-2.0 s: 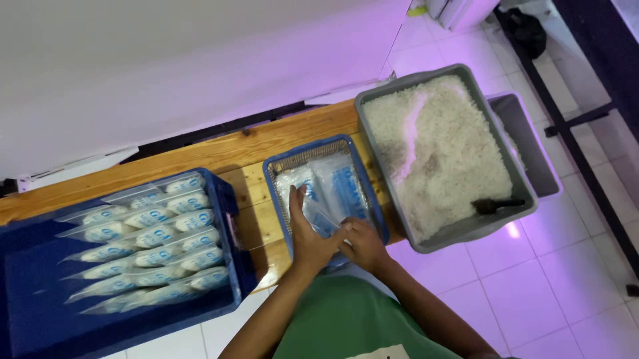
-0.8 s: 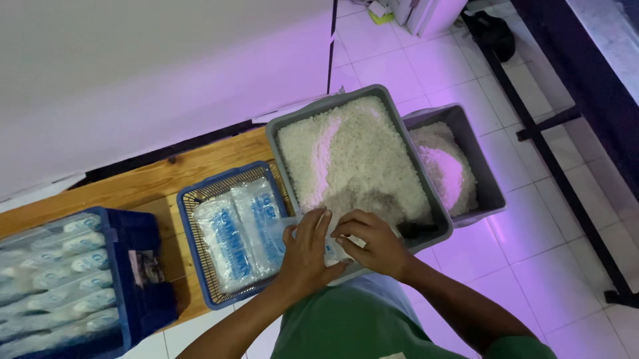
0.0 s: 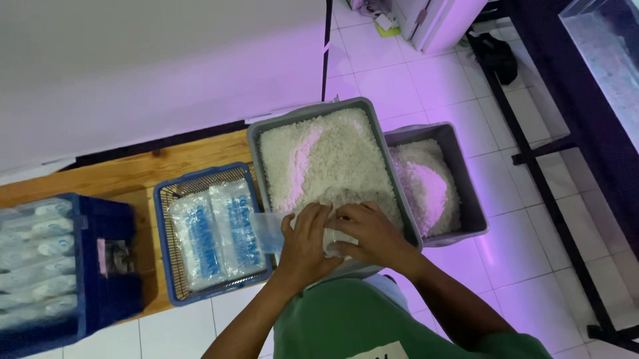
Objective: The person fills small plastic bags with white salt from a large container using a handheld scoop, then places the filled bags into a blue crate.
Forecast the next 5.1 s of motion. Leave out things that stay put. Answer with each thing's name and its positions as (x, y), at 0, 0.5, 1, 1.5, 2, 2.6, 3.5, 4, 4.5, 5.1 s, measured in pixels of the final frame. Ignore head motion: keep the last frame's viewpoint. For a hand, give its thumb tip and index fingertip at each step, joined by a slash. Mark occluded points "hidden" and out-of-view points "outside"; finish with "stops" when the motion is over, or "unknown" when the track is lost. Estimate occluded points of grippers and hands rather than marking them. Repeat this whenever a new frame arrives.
clear plastic bag with blue print: (290, 233) (287, 227) (280, 235) (290, 238) (326, 229) (315, 226) (296, 237) (321, 233) (310, 236) (296, 239)
black handheld scoop: (385, 242) (385, 241) (367, 200) (345, 221) (375, 194) (343, 212) (335, 231) (359, 202) (323, 230) (343, 235)
left hand: (341, 253)/(331, 206) (314, 233)/(278, 202) (306, 240)/(271, 207) (317, 245)/(281, 215) (348, 238)/(317, 206) (338, 229)/(307, 201) (317, 244)/(286, 214) (337, 240)/(312, 211) (330, 240)/(302, 211) (319, 241)/(286, 216)
right hand: (331, 244)/(327, 226) (404, 241)/(408, 242) (380, 196)/(383, 194) (357, 217)/(361, 213) (396, 188)/(395, 185) (370, 209)/(363, 194) (344, 223)/(347, 220) (379, 188)/(380, 186) (343, 226)/(338, 215) (350, 227)/(351, 224)

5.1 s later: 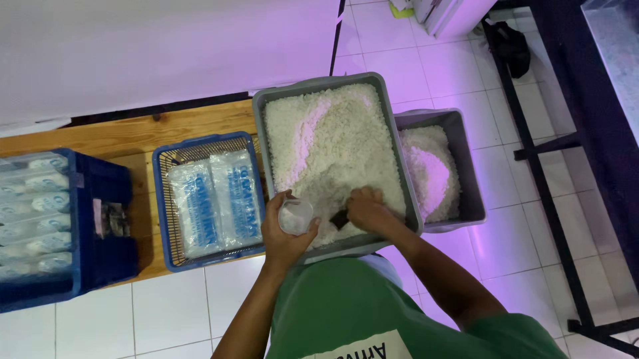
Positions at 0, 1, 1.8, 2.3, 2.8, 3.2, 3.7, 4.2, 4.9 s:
clear plastic bag with blue print: (296, 216) (316, 213) (297, 217) (300, 219) (315, 214) (304, 213) (296, 222) (309, 225) (314, 219)
black handheld scoop: (340, 218) (329, 201) (333, 203) (348, 197) (333, 201) (346, 188) (334, 227) (361, 195) (329, 214)
left hand: (318, 221)/(286, 193) (337, 218)/(311, 186) (318, 223)/(290, 193) (320, 225)/(293, 195) (336, 218)/(311, 189) (324, 218)/(297, 190) (317, 226)/(289, 197) (328, 231)/(304, 201) (332, 225)/(305, 193)
right hand: (348, 211)/(350, 208) (353, 198)/(346, 189) (340, 197)/(343, 192) (363, 187)/(361, 186) (351, 197)/(347, 188) (372, 186)/(366, 170) (342, 220)/(343, 220) (376, 185)/(373, 184) (356, 213)/(349, 206)

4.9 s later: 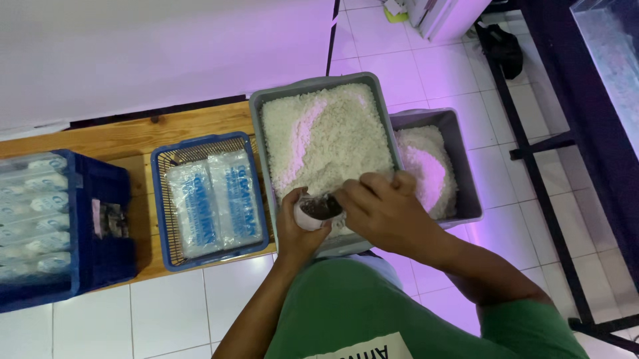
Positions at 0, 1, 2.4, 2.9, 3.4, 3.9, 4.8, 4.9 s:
clear plastic bag with blue print: (310, 215) (302, 219) (294, 219) (298, 221) (315, 214) (300, 216) stops
black handheld scoop: (324, 206) (341, 202) (340, 212) (344, 201) (339, 191) (338, 177) (345, 198) (353, 189)
left hand: (329, 220)/(301, 189) (322, 227)/(296, 196) (314, 225)/(286, 197) (317, 226)/(291, 196) (334, 222)/(310, 191) (318, 220)/(291, 193) (315, 227)/(291, 198) (319, 227)/(295, 197)
right hand: (351, 204)/(344, 199) (352, 193)/(351, 192) (348, 203)/(352, 203) (355, 190)/(354, 190) (358, 188)/(361, 176) (359, 172)/(357, 162) (357, 185)/(357, 186) (368, 179)/(366, 176)

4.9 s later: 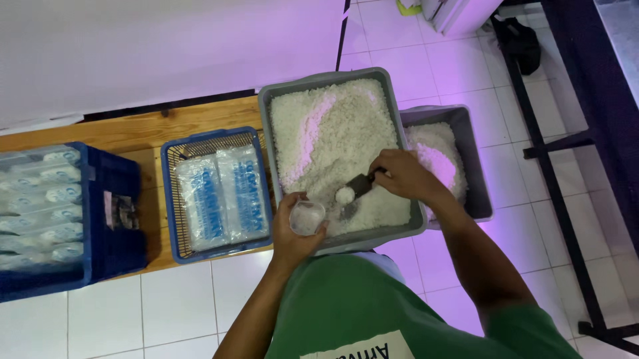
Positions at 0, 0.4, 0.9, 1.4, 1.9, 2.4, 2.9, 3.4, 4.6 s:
clear plastic bag with blue print: (308, 216) (319, 213) (307, 211) (299, 213) (310, 214) (316, 211) (303, 211) (297, 214) (318, 206)
black handheld scoop: (359, 185) (339, 194) (350, 167) (326, 213) (361, 179) (324, 201) (368, 192) (336, 220) (349, 184)
left hand: (324, 224)/(300, 193) (338, 221)/(316, 188) (325, 218)/(300, 189) (319, 220)/(293, 191) (328, 221)/(305, 192) (335, 215)/(312, 185) (321, 216)/(295, 188) (316, 220)/(289, 192) (333, 212)/(310, 184)
right hand: (374, 176)/(373, 173) (358, 189)/(355, 177) (374, 164)/(369, 151) (332, 200)/(334, 196) (380, 169)/(377, 168) (342, 196)/(337, 191) (381, 182)/(385, 185) (347, 212)/(349, 213) (376, 184)/(370, 174)

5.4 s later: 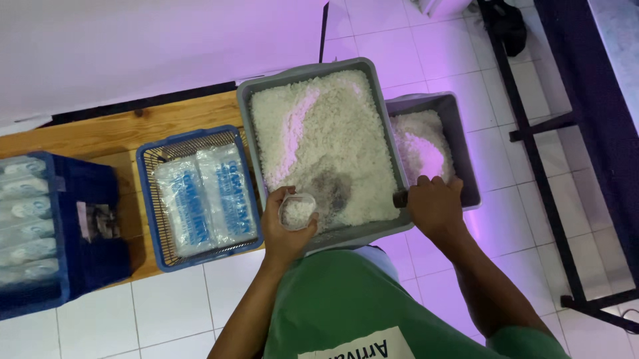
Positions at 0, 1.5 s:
clear plastic bag with blue print: (298, 210) (324, 192)
left hand: (314, 216)/(290, 190) (338, 216)/(331, 189)
right hand: (424, 202)/(420, 204) (326, 230)/(311, 199)

